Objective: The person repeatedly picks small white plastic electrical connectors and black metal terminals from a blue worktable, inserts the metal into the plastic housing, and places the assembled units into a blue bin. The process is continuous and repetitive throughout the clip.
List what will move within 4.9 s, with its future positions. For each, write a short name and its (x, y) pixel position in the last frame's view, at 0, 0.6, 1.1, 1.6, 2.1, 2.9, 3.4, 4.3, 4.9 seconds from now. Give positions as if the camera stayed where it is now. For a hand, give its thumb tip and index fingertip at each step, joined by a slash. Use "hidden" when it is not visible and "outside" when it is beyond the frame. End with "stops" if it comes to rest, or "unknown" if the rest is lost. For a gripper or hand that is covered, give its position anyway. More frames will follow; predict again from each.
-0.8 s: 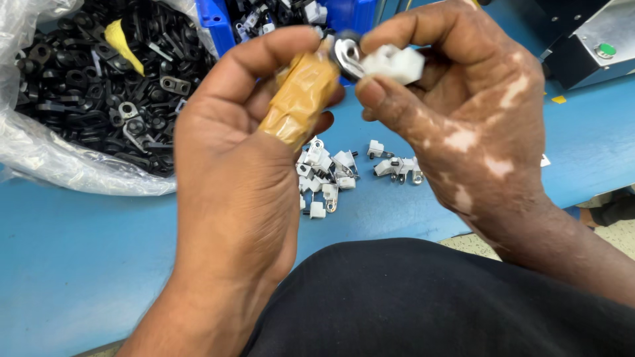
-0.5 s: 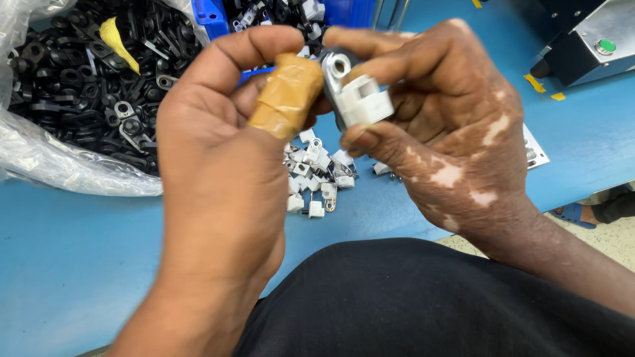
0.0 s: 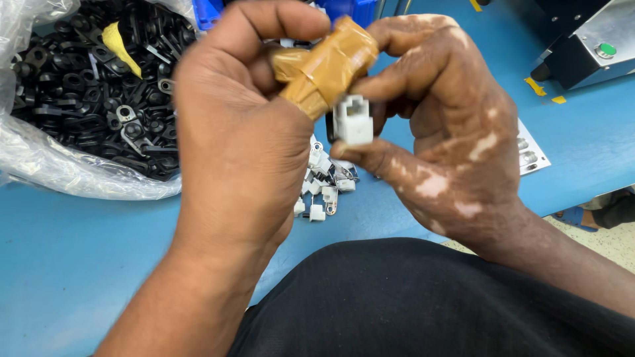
white plastic connector with metal tab: (354, 121) (366, 116) (370, 108) hidden hidden hidden hidden hidden hidden
black oblong terminal piece: (333, 119) (370, 82) (356, 88) hidden hidden hidden hidden hidden hidden
black oblong terminal piece: hidden hidden hidden hidden (228, 140) hidden hidden hidden (276, 126)
pile of white plastic connectors: (325, 182) (325, 182) (325, 182) (325, 182) (300, 173) (298, 176) (302, 169) (327, 146) (364, 189)
left hand: (337, 62)/(324, 28) (341, 74)/(339, 42) (313, 125)/(311, 95) (163, 119)/(149, 95) (209, 172)/(203, 130) (241, 186)/(244, 166) (259, 136)/(263, 112) (219, 166)/(217, 158) (258, 113)/(270, 102)
right hand: (340, 160)/(376, 85) (335, 171)/(394, 82) (320, 159)/(359, 82) (412, 57)/(432, 26) (349, 146)/(354, 123) (354, 169)/(366, 139) (354, 158)/(362, 134) (364, 163)/(370, 131) (404, 132)/(401, 123)

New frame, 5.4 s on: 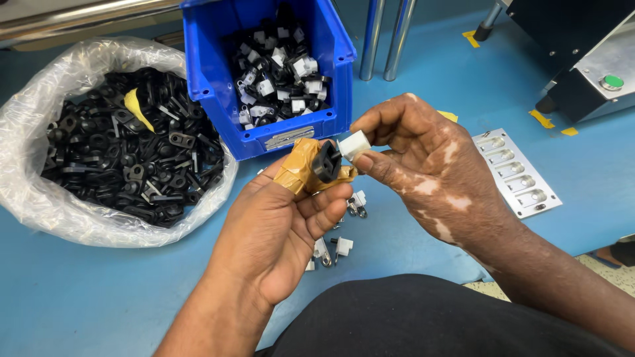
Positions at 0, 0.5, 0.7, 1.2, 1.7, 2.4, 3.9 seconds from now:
black oblong terminal piece: (325, 162) (371, 166) (390, 159) (383, 152) (384, 146) hidden (381, 148)
white plastic connector with metal tab: (353, 146) (378, 141) (393, 129) (393, 136) (396, 138) (410, 137) (390, 166)
left hand: (308, 153)/(330, 148) (347, 161)/(358, 142) (379, 157)/(377, 128) (369, 144)/(370, 128) (369, 159)/(361, 139) (372, 154)/(357, 124) (353, 155)/(345, 107)
right hand: (359, 160)/(359, 129) (387, 156)/(379, 133) (394, 145)/(394, 123) (397, 160)/(409, 125) (393, 159)/(412, 120) (389, 159)/(390, 136) (358, 210)/(404, 148)

